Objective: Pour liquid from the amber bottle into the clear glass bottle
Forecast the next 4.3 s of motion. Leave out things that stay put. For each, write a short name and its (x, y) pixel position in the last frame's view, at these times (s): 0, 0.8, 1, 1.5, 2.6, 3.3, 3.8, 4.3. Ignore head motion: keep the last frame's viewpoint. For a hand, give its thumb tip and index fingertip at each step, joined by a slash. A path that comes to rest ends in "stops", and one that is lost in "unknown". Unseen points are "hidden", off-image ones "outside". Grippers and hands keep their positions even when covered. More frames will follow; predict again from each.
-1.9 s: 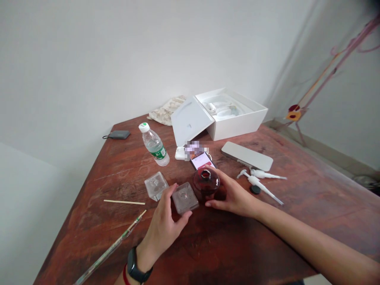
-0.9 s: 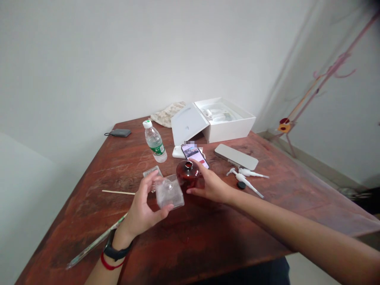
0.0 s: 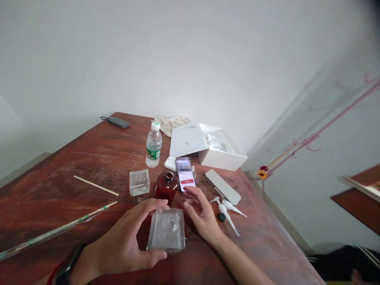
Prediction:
square clear glass bottle: (167, 230) (168, 228) (170, 226) (183, 214) (180, 210) stops
left hand: (159, 250)/(165, 203) (167, 253)/(164, 204) (167, 261)/(165, 206) (149, 208)/(155, 196) (153, 207)/(150, 221) (147, 205)/(154, 204) (140, 188)/(127, 172) (146, 192)/(136, 184)
right hand: (182, 203)/(182, 189) (174, 267)/(172, 206) (175, 257)/(174, 207) (190, 238)/(183, 198) (187, 230)/(183, 193) stops

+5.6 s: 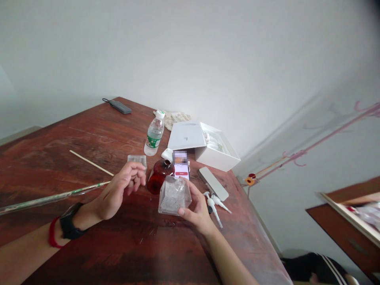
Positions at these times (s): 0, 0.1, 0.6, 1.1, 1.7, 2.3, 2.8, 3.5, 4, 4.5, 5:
amber bottle with white label: (160, 176) (160, 176) (160, 176) (161, 175) (157, 182) (154, 184) (154, 184) (154, 185) (154, 185) (154, 185) (149, 183)
square clear glass bottle: (175, 196) (175, 196) (176, 198) (173, 203) (173, 208) (174, 212) (174, 214) (174, 214) (174, 215) (173, 216) (181, 204)
left hand: (132, 173)/(143, 173) (136, 174)/(142, 169) (148, 184)/(151, 163) (146, 183)/(158, 170) (156, 193)/(157, 169) (157, 198)/(158, 171) (155, 197)/(159, 169) (155, 198)/(158, 171) (154, 198)/(156, 169) (155, 200)/(158, 170) (153, 195)/(155, 169)
right hand: (178, 214)/(178, 181) (179, 214)/(179, 181) (180, 216)/(178, 183) (180, 220)/(174, 186) (181, 228)/(173, 190) (183, 234)/(172, 193) (184, 237)/(172, 192) (184, 239)/(172, 192) (184, 240)/(173, 192) (185, 240)/(172, 193) (190, 221)/(182, 183)

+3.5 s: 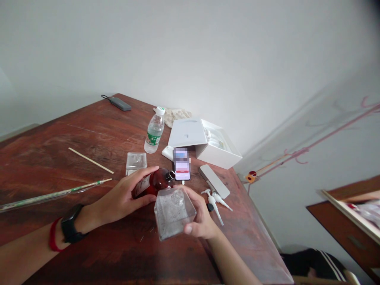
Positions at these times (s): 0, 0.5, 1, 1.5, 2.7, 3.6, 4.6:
amber bottle with white label: (154, 183) (153, 183) (153, 183) (149, 181) (153, 188) (153, 191) (154, 194)
square clear glass bottle: (175, 213) (175, 214) (174, 214) (181, 202) (188, 184) (190, 192) (192, 194)
left hand: (155, 196)/(158, 169) (154, 197)/(156, 167) (155, 198)/(158, 168) (153, 193)/(155, 167) (157, 205)/(159, 173) (158, 207)/(162, 177) (157, 210)/(162, 179)
right hand: (185, 238)/(172, 191) (185, 239)/(173, 191) (185, 239)/(173, 191) (191, 220)/(182, 181) (189, 201)/(194, 172) (190, 208)/(191, 177) (196, 211)/(197, 185)

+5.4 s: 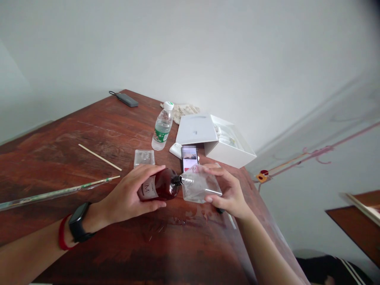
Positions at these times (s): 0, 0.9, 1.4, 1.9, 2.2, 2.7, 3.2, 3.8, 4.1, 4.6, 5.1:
amber bottle with white label: (159, 185) (158, 183) (160, 187) (161, 188) (161, 190) (161, 192) stops
square clear glass bottle: (201, 185) (201, 178) (203, 180) (206, 182) (207, 185) (209, 188) (211, 189) stops
left hand: (164, 203)/(165, 169) (162, 197)/(162, 165) (163, 204)/(165, 169) (163, 207)/(166, 171) (164, 208)/(167, 172) (166, 212)/(169, 174) (167, 215)/(169, 177) (167, 219)/(169, 178) stops
right hand: (205, 200)/(205, 173) (201, 196)/(200, 165) (205, 200)/(202, 168) (206, 204)/(203, 171) (207, 208)/(204, 173) (208, 212)/(204, 174) (208, 215)/(204, 176) stops

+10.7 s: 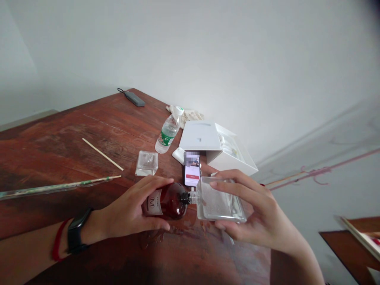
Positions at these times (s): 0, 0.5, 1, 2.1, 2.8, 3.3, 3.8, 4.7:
right hand: (213, 225)/(209, 187) (213, 224)/(209, 187) (216, 223)/(210, 186) (216, 223)/(210, 186) (218, 225)/(208, 186) (219, 228)/(207, 187) stops

